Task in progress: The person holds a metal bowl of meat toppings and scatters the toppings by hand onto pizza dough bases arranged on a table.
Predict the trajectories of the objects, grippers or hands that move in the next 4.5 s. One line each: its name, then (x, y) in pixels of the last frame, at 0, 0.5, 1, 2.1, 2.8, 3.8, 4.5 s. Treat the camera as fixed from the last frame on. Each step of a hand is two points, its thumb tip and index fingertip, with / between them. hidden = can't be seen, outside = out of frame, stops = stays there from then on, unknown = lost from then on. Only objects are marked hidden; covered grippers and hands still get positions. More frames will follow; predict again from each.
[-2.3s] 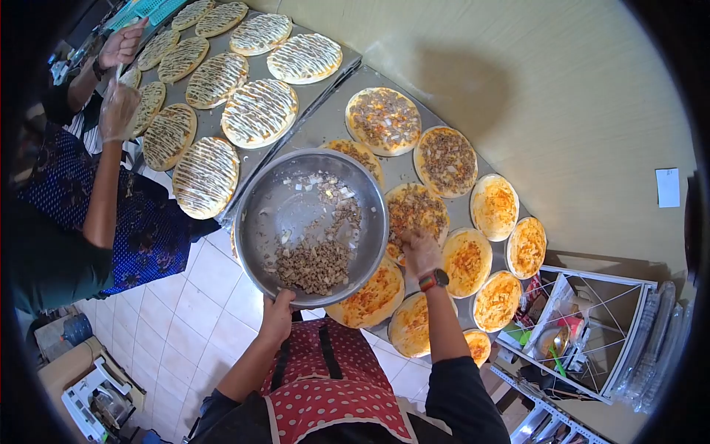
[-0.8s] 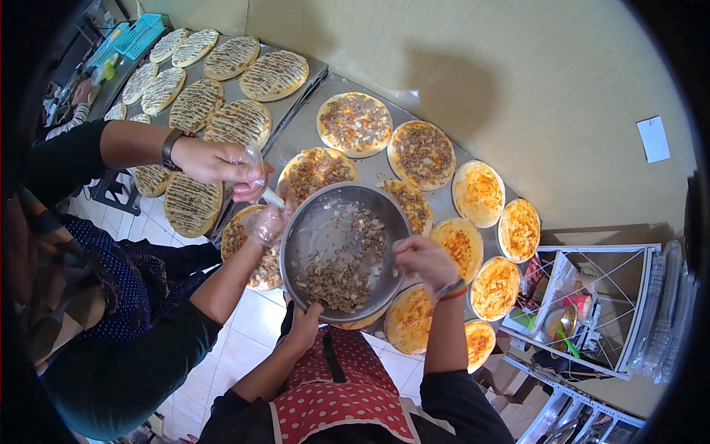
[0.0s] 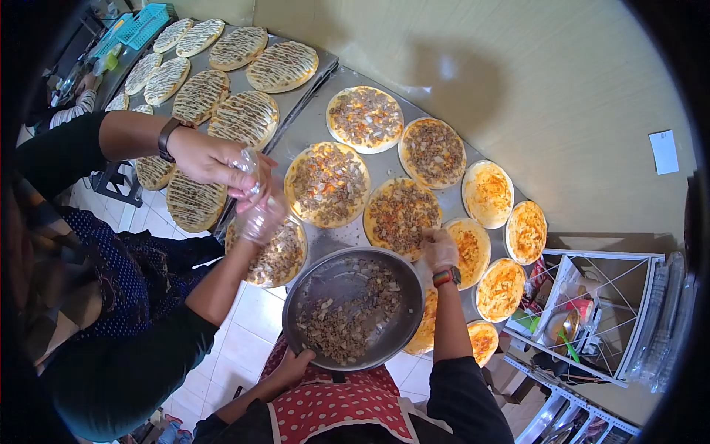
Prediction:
metal bowl of meat toppings: (353, 309) (353, 310) (353, 310) (346, 320) (348, 311) (373, 328) (367, 329)
left hand: (313, 352)/(316, 346) (314, 354)/(317, 346) (313, 355)/(318, 347) (306, 362)/(307, 351) (315, 360)/(313, 348) (332, 362)/(335, 353) (325, 369)/(327, 355)
right hand: (424, 242)/(424, 237) (414, 196)/(412, 194) (401, 187)/(398, 186) (397, 249)/(391, 244) (394, 288)/(389, 281) (423, 236)/(421, 234) (413, 262)/(408, 257)

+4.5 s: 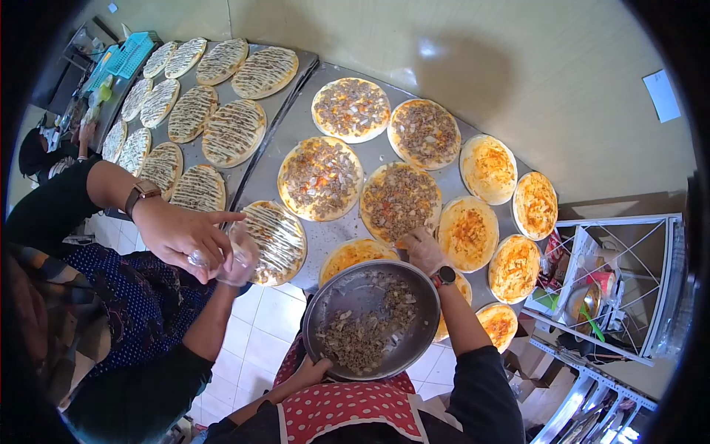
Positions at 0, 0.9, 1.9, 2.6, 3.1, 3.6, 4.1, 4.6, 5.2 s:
metal bowl of meat toppings: (371, 320) (359, 322) (339, 319) (335, 325) (343, 346) (332, 379) (329, 381) (324, 385) (314, 372)
left hand: (330, 362)/(332, 348) (340, 378)/(338, 369) (335, 383)/(329, 375) (326, 383)/(325, 377) (331, 390)/(332, 378) (318, 411)/(318, 399) (332, 411)/(327, 400) (327, 413)/(327, 406) (317, 408)/(300, 387)
right hand: (412, 247)/(406, 242) (450, 203)/(450, 195) (440, 213)/(440, 211) (437, 231)/(436, 225) (335, 342)/(341, 323) (322, 401)/(317, 390) (330, 386)/(326, 376) (318, 392)/(312, 378) (318, 331)/(323, 321)

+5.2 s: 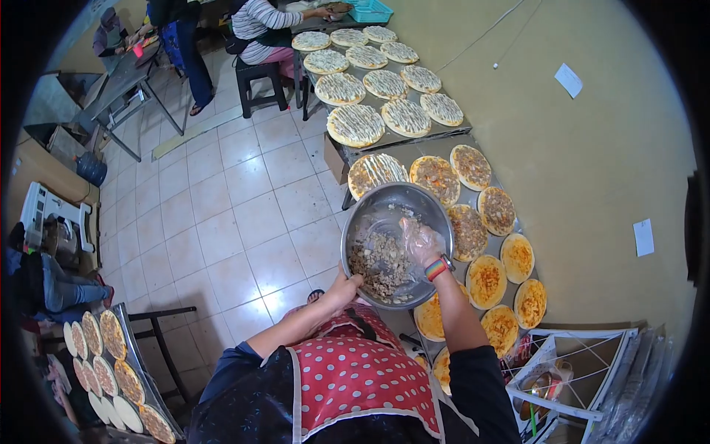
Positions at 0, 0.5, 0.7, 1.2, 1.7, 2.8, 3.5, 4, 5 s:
metal bowl of meat toppings: (396, 245) (400, 248) (401, 247) (332, 243) (312, 244) (352, 243) (393, 247) (398, 246) (353, 252)
left hand: (362, 280)/(354, 261) (371, 279)/(372, 278) (369, 278)/(371, 276) (311, 285)/(313, 280) (295, 287)/(296, 282) (327, 282)/(327, 276) (364, 281)/(366, 280) (368, 278)/(370, 272) (328, 289)/(328, 281)
right hand: (404, 234)/(408, 233) (407, 242)/(403, 242) (423, 235)/(419, 236) (440, 242)/(437, 243) (419, 233)/(417, 225) (393, 254)/(385, 242) (360, 279)/(363, 273) (407, 238)/(407, 237) (432, 239)/(431, 240)

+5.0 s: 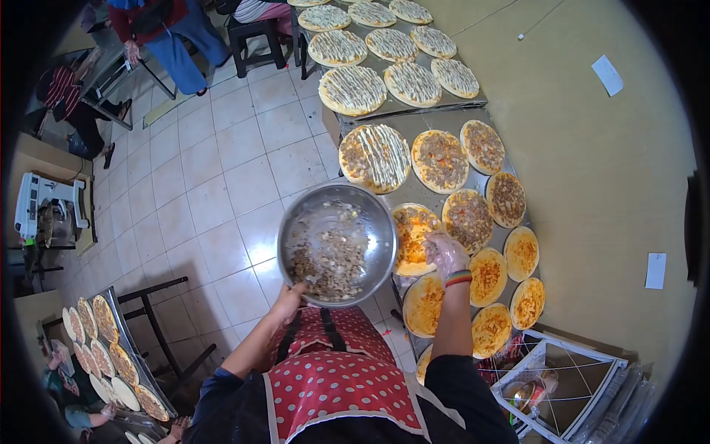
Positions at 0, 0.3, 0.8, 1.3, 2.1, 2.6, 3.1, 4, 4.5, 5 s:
metal bowl of meat toppings: (337, 244) (299, 243) (300, 241) (308, 244) (317, 248) (321, 244) (318, 241) (382, 237) (384, 245) (390, 249)
left hand: (306, 287)/(307, 275) (277, 290)/(279, 282) (278, 289)/(279, 281) (284, 292)/(285, 283) (292, 294)/(293, 284) (297, 290)/(298, 281) (298, 289)/(296, 277) (344, 280)/(346, 268) (346, 285)/(349, 278) (352, 285)/(356, 286)
right hand: (430, 236)/(428, 236) (426, 226)/(425, 223) (404, 231)/(400, 224) (412, 261)/(410, 255) (436, 244)/(434, 240) (431, 247)/(429, 243) (441, 202)/(443, 200) (379, 257)/(389, 238) (372, 266)/(378, 265) (397, 244)/(393, 244)

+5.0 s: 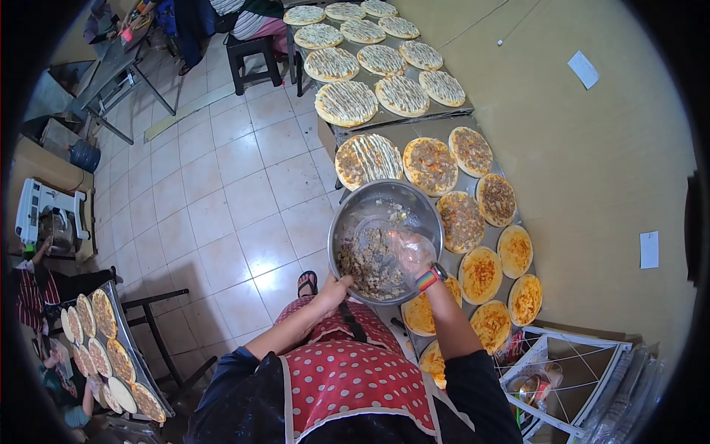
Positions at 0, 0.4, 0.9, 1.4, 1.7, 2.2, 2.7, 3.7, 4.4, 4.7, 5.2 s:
metal bowl of meat toppings: (385, 242) (376, 245) (343, 239) (332, 239) (329, 238) (324, 236) (323, 236) (344, 234) (354, 231) (357, 231) (357, 222)
left hand: (350, 278)/(354, 279) (343, 284)/(344, 277) (318, 282)/(320, 275) (308, 283)/(309, 275) (304, 280)/(305, 275) (296, 277)/(297, 272) (297, 277)/(299, 271) (328, 279)/(322, 271) (336, 274)/(333, 270) (339, 273)/(335, 268) (341, 265)/(339, 259)
right hand: (391, 238)/(388, 239) (395, 251)/(391, 248) (439, 232)/(436, 233) (433, 249)/(435, 244) (428, 260)/(430, 253) (406, 266)/(404, 261) (430, 246)/(429, 241) (468, 178)/(467, 175) (467, 184)/(468, 186) (460, 186)/(463, 185) (455, 187)/(456, 188)

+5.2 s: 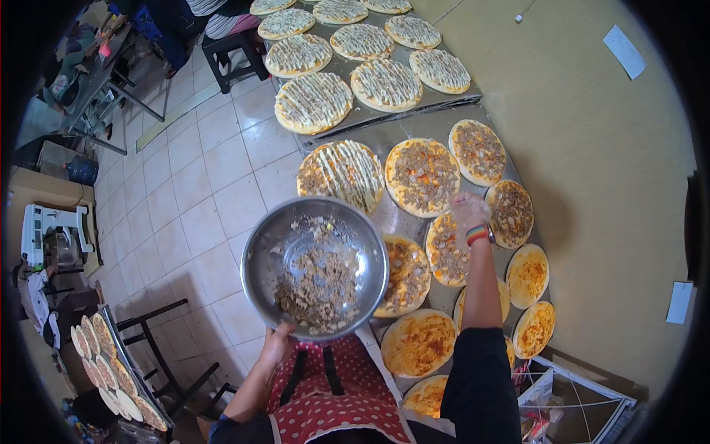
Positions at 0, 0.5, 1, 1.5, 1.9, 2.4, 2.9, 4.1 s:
metal bowl of meat toppings: (315, 268) (280, 246) (355, 295) (335, 305) (329, 311) (331, 313) (298, 297) (259, 285)
left hand: (292, 325)/(294, 313) (260, 306)/(265, 293) (303, 330)/(306, 307) (287, 319)/(302, 317) (282, 327)/(299, 323) (285, 330)/(301, 327) (260, 327)/(268, 320) (230, 324)/(240, 318)
right hand: (455, 202)/(457, 203) (404, 273)/(401, 270) (292, 306)/(309, 287) (291, 328)/(298, 324) (311, 322)/(324, 323) (338, 299)/(344, 299) (336, 320)/(332, 319) (361, 280)/(359, 273)

